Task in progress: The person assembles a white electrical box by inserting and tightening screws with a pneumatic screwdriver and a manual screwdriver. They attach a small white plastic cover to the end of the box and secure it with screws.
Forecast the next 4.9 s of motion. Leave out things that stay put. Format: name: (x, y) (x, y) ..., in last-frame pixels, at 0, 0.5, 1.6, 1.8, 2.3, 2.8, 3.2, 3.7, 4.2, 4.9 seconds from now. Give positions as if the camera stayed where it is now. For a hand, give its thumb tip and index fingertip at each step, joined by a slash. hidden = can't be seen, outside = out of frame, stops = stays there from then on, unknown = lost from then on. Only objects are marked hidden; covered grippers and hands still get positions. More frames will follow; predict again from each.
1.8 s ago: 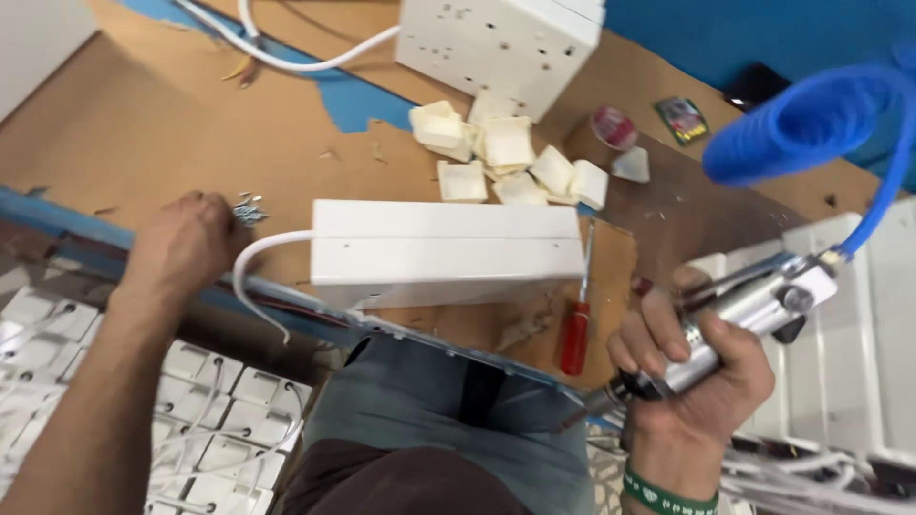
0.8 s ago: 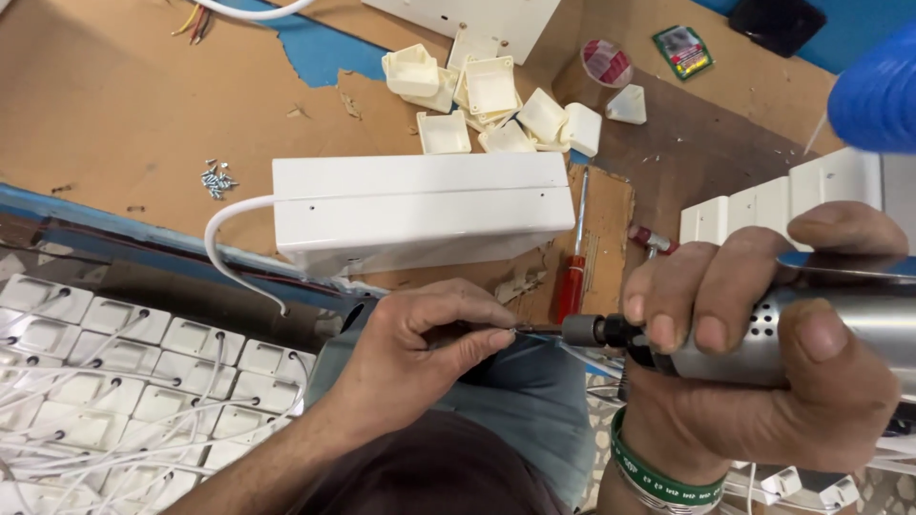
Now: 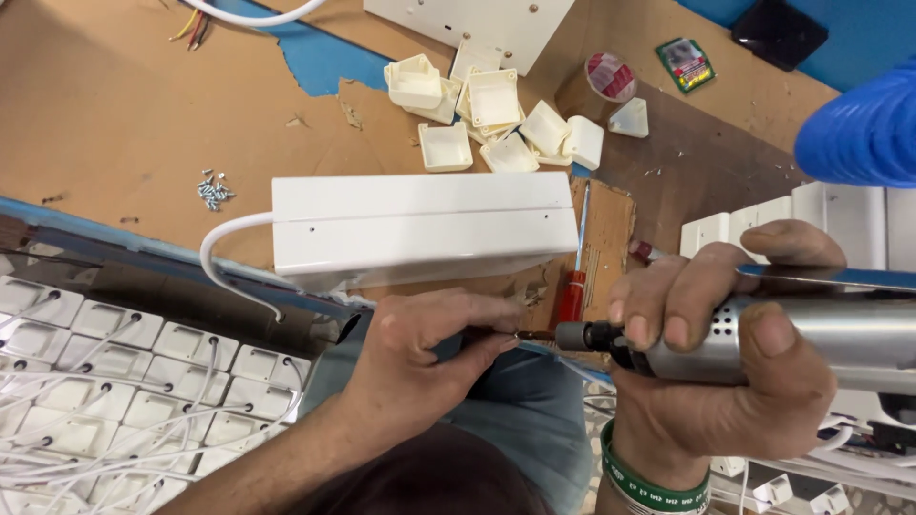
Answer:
white electrical box with cable: (424, 226) (415, 220) (406, 235) (408, 231) (409, 227) (410, 224) (407, 203) (411, 215) stops
silver pneumatic screwdriver with blue hose: (751, 332) (781, 193) (721, 149) (725, 136) (722, 118) (735, 116) (695, 103) (685, 228) (685, 270) (582, 280)
small silver screw: (514, 336) hidden hidden hidden hidden hidden hidden (515, 210) (515, 210) hidden
left hand: (508, 342)/(517, 315) (559, 238)/(577, 158) (543, 221)/(536, 212) (537, 229)/(536, 221) (537, 232)/(536, 216) (555, 251)/(534, 196) (528, 216)/(521, 146) (143, 177)/(139, 169) (190, 179)/(183, 177) (273, 296)/(282, 271)
right hand: (772, 331)/(747, 266) (760, 170)/(764, 116) (614, 148)/(635, 100) (621, 134)/(646, 96) (587, 127)/(617, 84) (605, 131)/(619, 89) (611, 119)/(627, 75) (729, 190)/(719, 210) (720, 247)/(712, 253) (655, 243)/(625, 182)

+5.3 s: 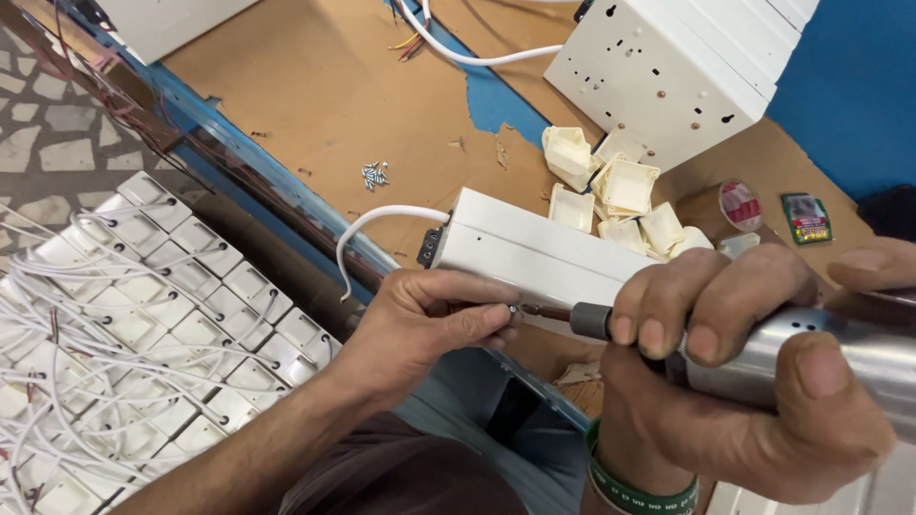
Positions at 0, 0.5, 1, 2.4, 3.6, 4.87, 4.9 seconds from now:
white electrical box with cable: (551, 265) (551, 265) (551, 265) (550, 286) (546, 294) (532, 265) (530, 265)
silver pneumatic screwdriver with blue hose: (759, 351) (746, 335) (742, 302) (681, 212) (699, 341) (675, 354) (675, 354)
small silver screw: hidden hidden hidden hidden (675, 332) (647, 300) (646, 302)
small silver screw: (512, 308) (515, 306) (511, 296) hidden (477, 269) (473, 209) (472, 212)
left hand: (495, 312)/(513, 298) (499, 316)/(511, 298) (501, 307)/(504, 249) (494, 249)/(464, 175) (463, 306)/(486, 210) (469, 285)/(478, 193) (469, 285)/(477, 193)
right hand: (583, 375)/(826, 353) (571, 359)/(743, 342) (716, 287)/(728, 217) (526, 191)/(561, 152) (686, 344)/(716, 330) (590, 343)/(652, 280) (590, 343)/(651, 281)

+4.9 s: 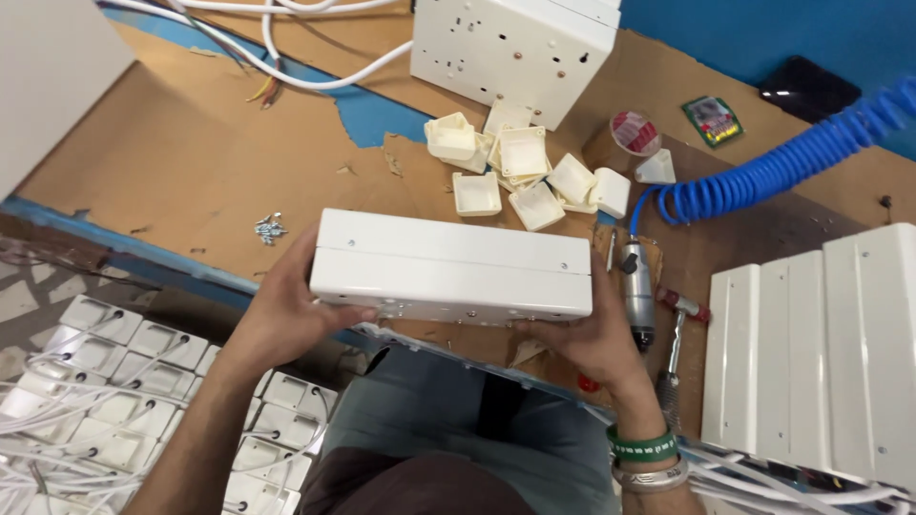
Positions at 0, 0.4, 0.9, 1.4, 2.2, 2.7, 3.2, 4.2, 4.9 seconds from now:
white electrical box with cable: (452, 266) (451, 269) (437, 272) (431, 262) (474, 277) (436, 324) (353, 235) (410, 222) (410, 222)
small white plastic cover: (477, 193) (477, 193) (477, 193) (477, 193) (477, 193) (477, 193) (477, 193) (473, 199) (549, 309)
small silver screw: (564, 266) (564, 267) (548, 273) (541, 259) (573, 237) (524, 254) hidden hidden hidden
small silver screw: (352, 243) (351, 246) (355, 241) (344, 233) (404, 287) (336, 358) (341, 328) (461, 256) (461, 256)
left hand: (374, 315)/(352, 224) (378, 317)/(349, 228) (382, 313)/(370, 235) (382, 307)/(355, 229) (381, 373)/(322, 248) (337, 425)/(299, 331) (370, 382)/(283, 313) (406, 336)/(364, 268) (520, 301)/(524, 292)
right hand: (518, 327)/(556, 246) (513, 327)/(550, 259) (509, 332)/(549, 280) (509, 327)/(544, 287) (526, 311)/(541, 276) (499, 328)/(516, 285) (400, 213)/(414, 171) (467, 227)/(463, 210) (585, 323)/(570, 309)

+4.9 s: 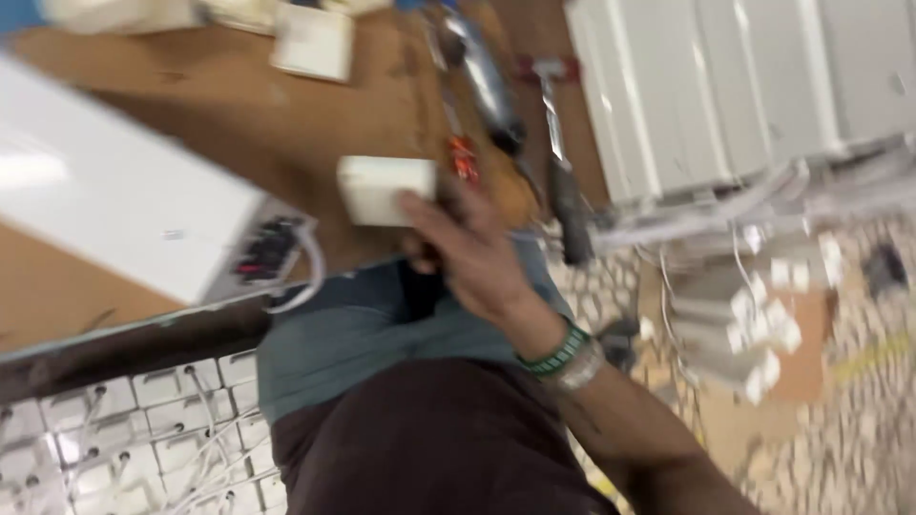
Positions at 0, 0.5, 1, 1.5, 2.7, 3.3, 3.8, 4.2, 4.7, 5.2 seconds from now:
small white plastic cover: (386, 190) (350, 216) (361, 245) (399, 322) (293, 409) (292, 390) (292, 400) (287, 418) (297, 408) (291, 398)
small silver screw: hidden hidden hidden hidden hidden (224, 429) (256, 417) (263, 410) (271, 401) (267, 387)
left hand: (347, 203)/(346, 190) (345, 284)/(344, 275) (285, 228)/(281, 218) outside outside (219, 452)/(210, 436) (247, 437)/(237, 424) (229, 431)/(209, 423) outside outside
right hand: (411, 202)/(398, 185) (390, 232)/(369, 221) (387, 274)/(372, 248) (397, 351)/(381, 314) (291, 439)/(268, 406) (280, 434)/(260, 400) (282, 440)/(256, 408) (283, 454)/(258, 421) (288, 446)/(265, 422) (286, 431)/(263, 407)

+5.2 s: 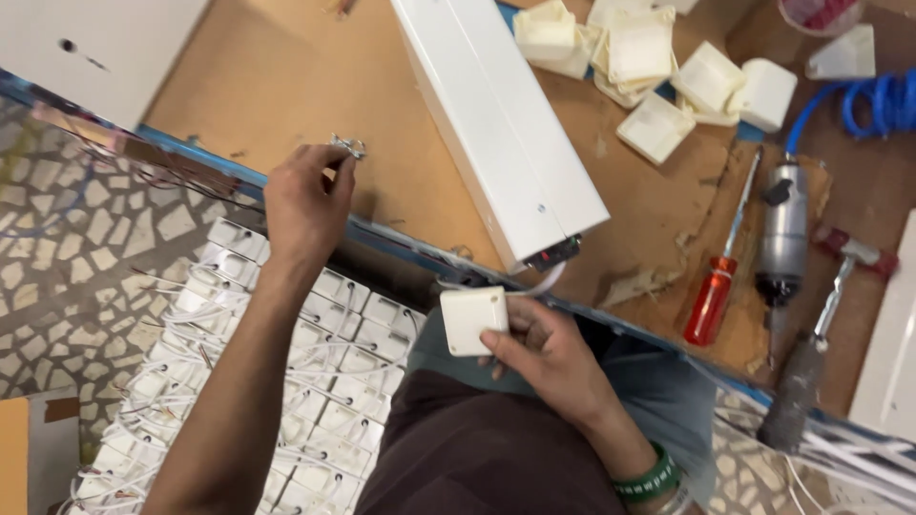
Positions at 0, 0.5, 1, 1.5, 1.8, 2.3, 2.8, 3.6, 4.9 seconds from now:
red-handled screwdriver: (720, 272) (720, 272) (720, 272) (720, 272) (720, 272) (749, 277) (708, 429) (713, 400) (677, 386)
small white plastic cover: (474, 320) (496, 292) (499, 291) (474, 309) (503, 325) (585, 306) (588, 268) (591, 257) (565, 234)
small silver screw: (494, 298) (524, 274) (525, 275) (539, 300) (547, 315) (585, 288) (626, 258) (615, 255) (586, 234)
left hand: (357, 168)/(353, 163) (461, 330)/(456, 320) (462, 319)/(456, 314) (451, 278)/(496, 314) (500, 293)/(540, 346) (566, 287)/(621, 318) (566, 260)/(608, 278) (561, 270)/(583, 260) (531, 247)/(564, 249)
right hand: (488, 336)/(477, 309) (511, 307)/(499, 284) (512, 306)/(501, 286) (511, 326)/(499, 291) (562, 337)/(571, 296) (744, 309)/(757, 282) (713, 474)/(740, 430) (712, 438)/(746, 393) (688, 415)/(706, 400)

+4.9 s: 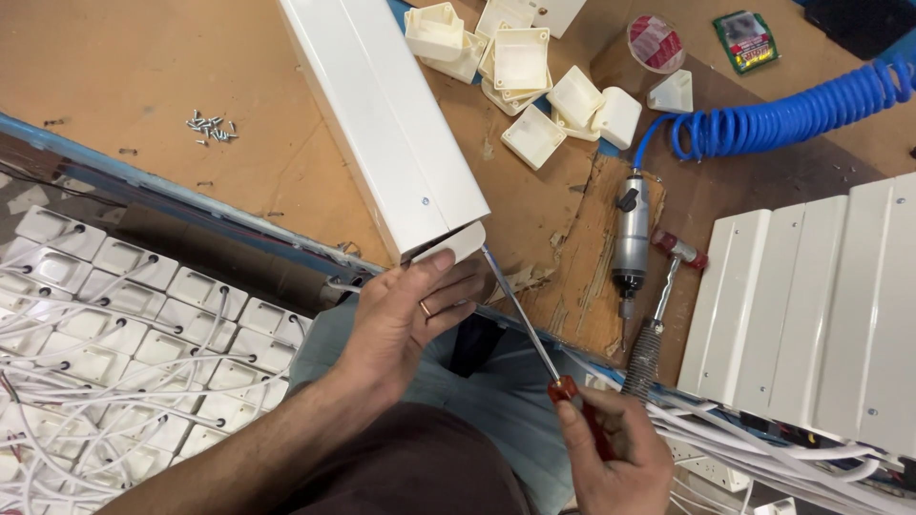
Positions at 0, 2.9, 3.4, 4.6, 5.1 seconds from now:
red-handled screwdriver: (558, 383) (565, 380) (553, 385) (512, 408) (520, 401)
left hand: (441, 261)/(465, 263) (204, 154)/(192, 144) (229, 152)/(222, 150) (414, 280)/(429, 289) (417, 278)/(429, 289)
right hand: (566, 408)/(578, 393) (577, 400)/(570, 393) (560, 404)/(560, 394) (520, 437)/(521, 404) (520, 432)/(530, 390)

